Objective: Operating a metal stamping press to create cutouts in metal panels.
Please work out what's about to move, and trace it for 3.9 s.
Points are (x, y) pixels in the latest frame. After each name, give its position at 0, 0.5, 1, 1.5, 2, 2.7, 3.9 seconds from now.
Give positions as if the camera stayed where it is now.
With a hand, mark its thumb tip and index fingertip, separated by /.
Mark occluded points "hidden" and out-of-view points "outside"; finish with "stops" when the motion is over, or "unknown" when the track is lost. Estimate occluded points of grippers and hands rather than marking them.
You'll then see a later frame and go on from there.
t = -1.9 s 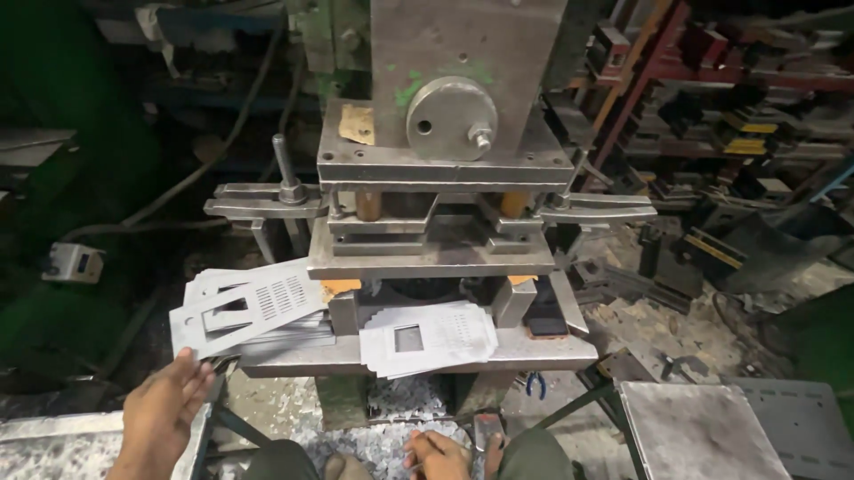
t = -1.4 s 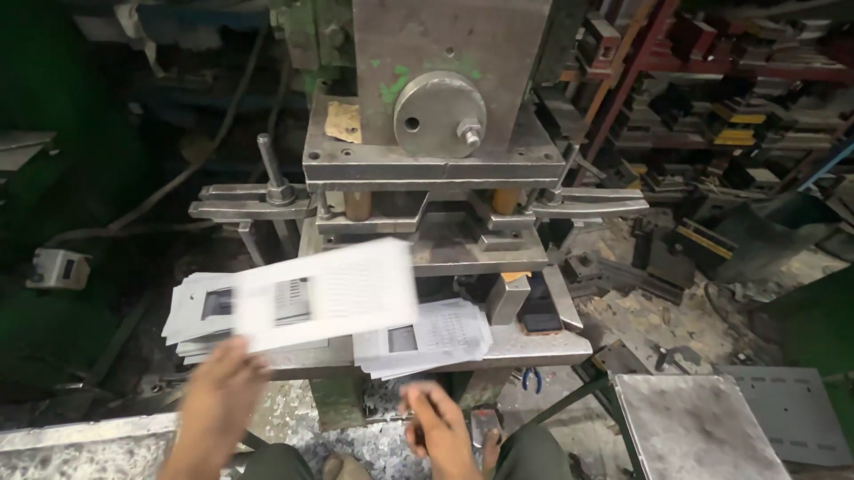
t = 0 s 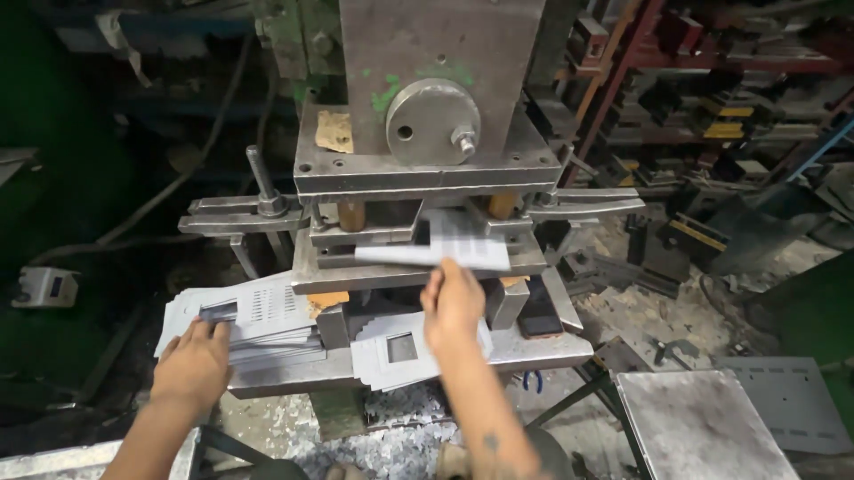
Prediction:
slotted metal panel: (434, 249) (437, 225) (436, 222) (434, 224) (427, 274) (416, 346) (425, 352)
slotted metal panel: (237, 311) (237, 311) (237, 311) (237, 311) (237, 311) (233, 318) (206, 341)
left hand: (232, 369)/(220, 325) (226, 358)/(212, 315) (225, 358)/(211, 316) (223, 357)/(211, 315) (225, 356)/(209, 314) (202, 344)/(207, 334) (110, 404)/(129, 401)
right hand: (443, 258)/(442, 270) (445, 234)/(440, 228) (436, 238)/(432, 237) (435, 239)/(426, 241) (437, 233)/(429, 234) (449, 374)/(444, 388) (445, 414)/(435, 429)

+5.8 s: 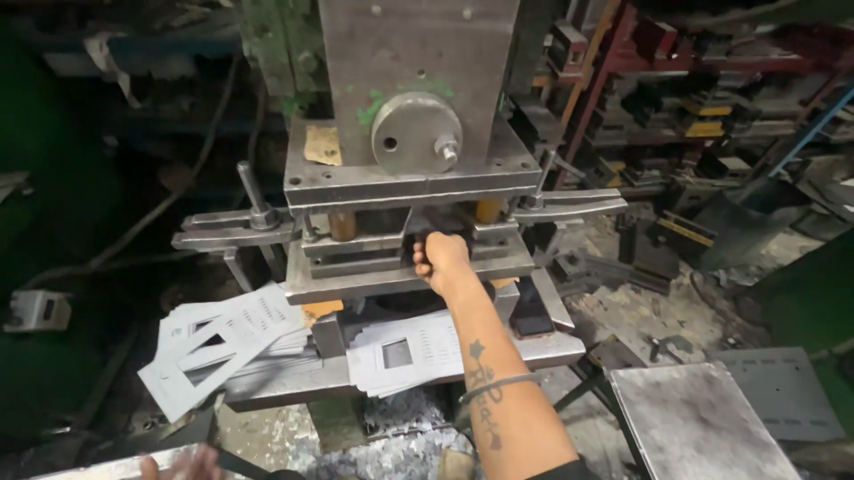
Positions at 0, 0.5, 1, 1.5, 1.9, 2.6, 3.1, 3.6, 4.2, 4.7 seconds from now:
slotted metal panel: (427, 229) (424, 233) (415, 285) (406, 341) (406, 349) (406, 349) (406, 349) (406, 349) (406, 349) hidden
slotted metal panel: (224, 351) (214, 364) (211, 369) (207, 355) (408, 268) (421, 229) (423, 231) (417, 250) (409, 273) (413, 350)
slotted metal panel: (213, 324) (213, 324) (213, 324) (213, 324) (213, 324) (213, 324) (228, 331) (219, 345) (194, 353) (266, 340)
right hand: (427, 242)/(421, 243) (427, 247)/(418, 244) (426, 245)/(416, 242) (443, 361)/(437, 371) (424, 301)/(409, 301) (419, 243)/(416, 240) (420, 246)/(414, 247) (419, 246)/(415, 243) (437, 289)/(434, 295) (406, 393)/(399, 401)

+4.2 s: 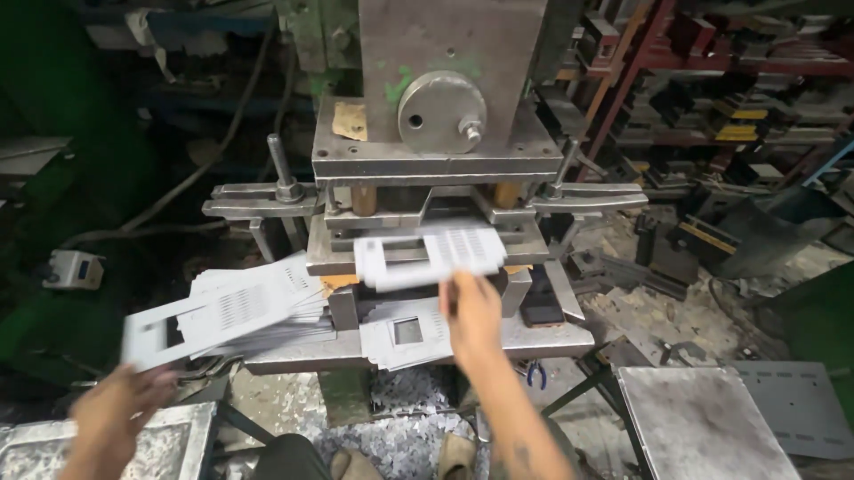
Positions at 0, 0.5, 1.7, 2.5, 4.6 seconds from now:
slotted metal panel: (430, 255) (428, 331) (425, 335) (425, 335) hidden
slotted metal panel: (222, 313) (294, 301) (445, 217) hidden (424, 338)
slotted metal panel: hidden hidden (250, 310) (207, 351) (447, 218)
left hand: (123, 370)/(143, 366) (207, 351)/(227, 355) unknown
right hand: (457, 272)/(453, 278) (419, 372)/(411, 379) (447, 232)/(438, 229) (448, 226)/(440, 222) (443, 227)/(437, 227)

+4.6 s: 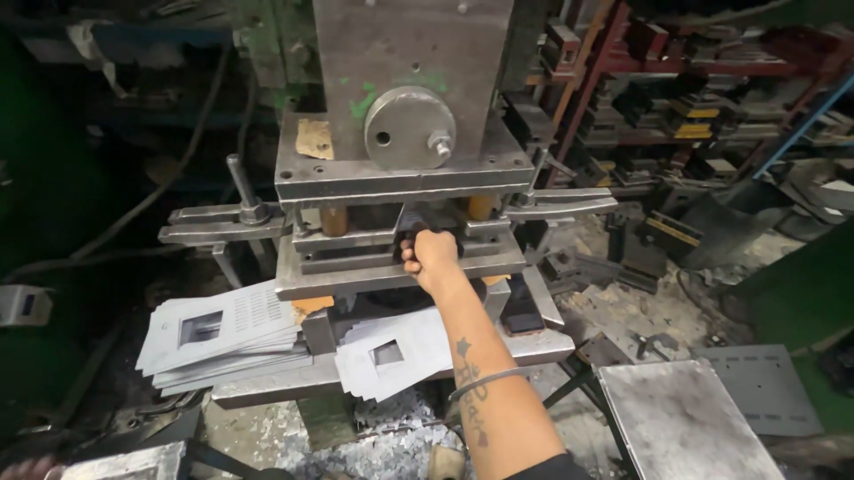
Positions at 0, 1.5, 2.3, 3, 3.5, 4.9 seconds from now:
slotted metal panel: (422, 225) (413, 255) (410, 348) (410, 348) (410, 348) hidden
slotted metal panel: (220, 324) (179, 365) (401, 271) (423, 226) (427, 228) (408, 347)
slotted metal panel: hidden (230, 332) (230, 332) (230, 332) (230, 332) (250, 341)
left hand: (100, 436)/(107, 443) (102, 425)/(119, 419) (320, 303)/(339, 301) unknown
right hand: (418, 234)/(413, 235) (441, 263)/(436, 273) (419, 317)/(406, 322) (432, 237)/(428, 233) (423, 243)/(414, 242) (417, 379)/(406, 396)

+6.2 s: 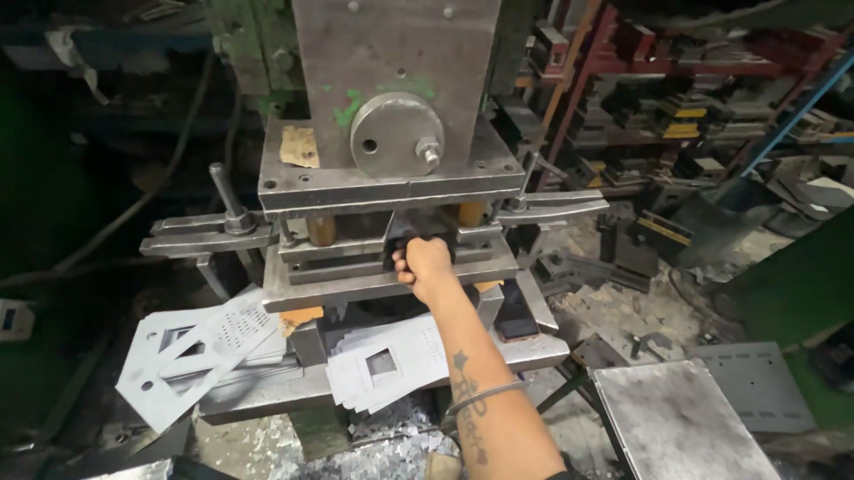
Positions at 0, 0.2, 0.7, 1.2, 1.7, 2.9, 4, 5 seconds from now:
slotted metal panel: (412, 233) (413, 235) (411, 267) (408, 305) (399, 356) (399, 356) hidden hidden
slotted metal panel: (200, 357) (200, 357) (192, 392) (107, 429) (397, 280) (412, 234) (404, 328) (396, 359)
slotted metal panel: (183, 333) (183, 333) (183, 333) (183, 333) (183, 333) (215, 333) (164, 368) (400, 244)
right hand: (412, 248)/(405, 247) (410, 248)/(403, 251) (412, 249)/(400, 245) (439, 332)/(432, 344) (418, 309)/(405, 316) (412, 245)/(406, 245) (438, 356)/(432, 361) (418, 266)/(413, 265)

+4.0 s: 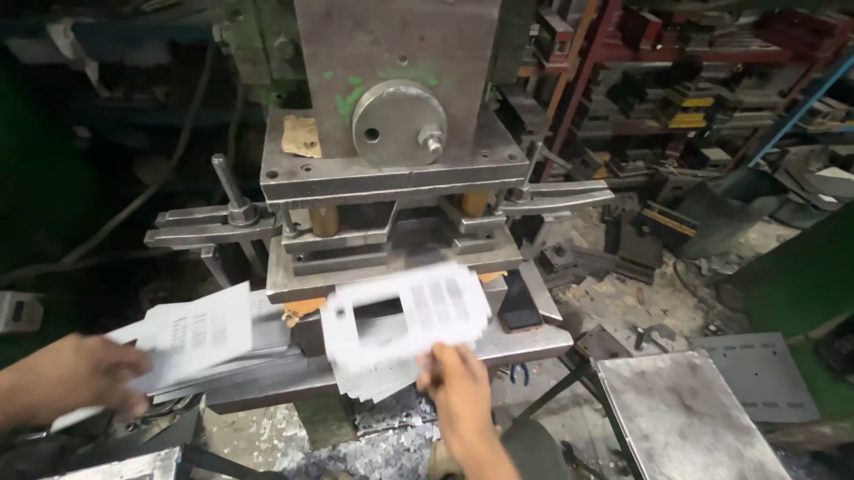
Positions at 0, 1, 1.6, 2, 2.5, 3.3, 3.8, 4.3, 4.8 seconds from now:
slotted metal panel: (406, 313) (398, 344) (398, 344) (398, 344) (398, 344) hidden hidden hidden hidden
slotted metal panel: (167, 351) (404, 228) (404, 217) (407, 222) (406, 220) (394, 289) (395, 337) stops
slotted metal panel: hidden (210, 324) (210, 324) (210, 324) (210, 324) (208, 316) (194, 390) (360, 369) (411, 221)
left hand: (145, 406)/(145, 369) (232, 373)/(219, 322) (222, 391)/(214, 335) (223, 396)/(213, 336) (219, 390)/(214, 336) (198, 359)/(203, 329) (182, 412)/(183, 390) (265, 396)/(264, 365) (223, 380)/(210, 318)
right hand: (439, 342)/(434, 346) (420, 251)/(415, 251) (420, 230)/(409, 226) (415, 232)/(409, 229) (407, 232)/(403, 233) (434, 321)/(429, 329) (396, 417)/(392, 423) (394, 377)/(392, 361) (411, 262)/(405, 263)

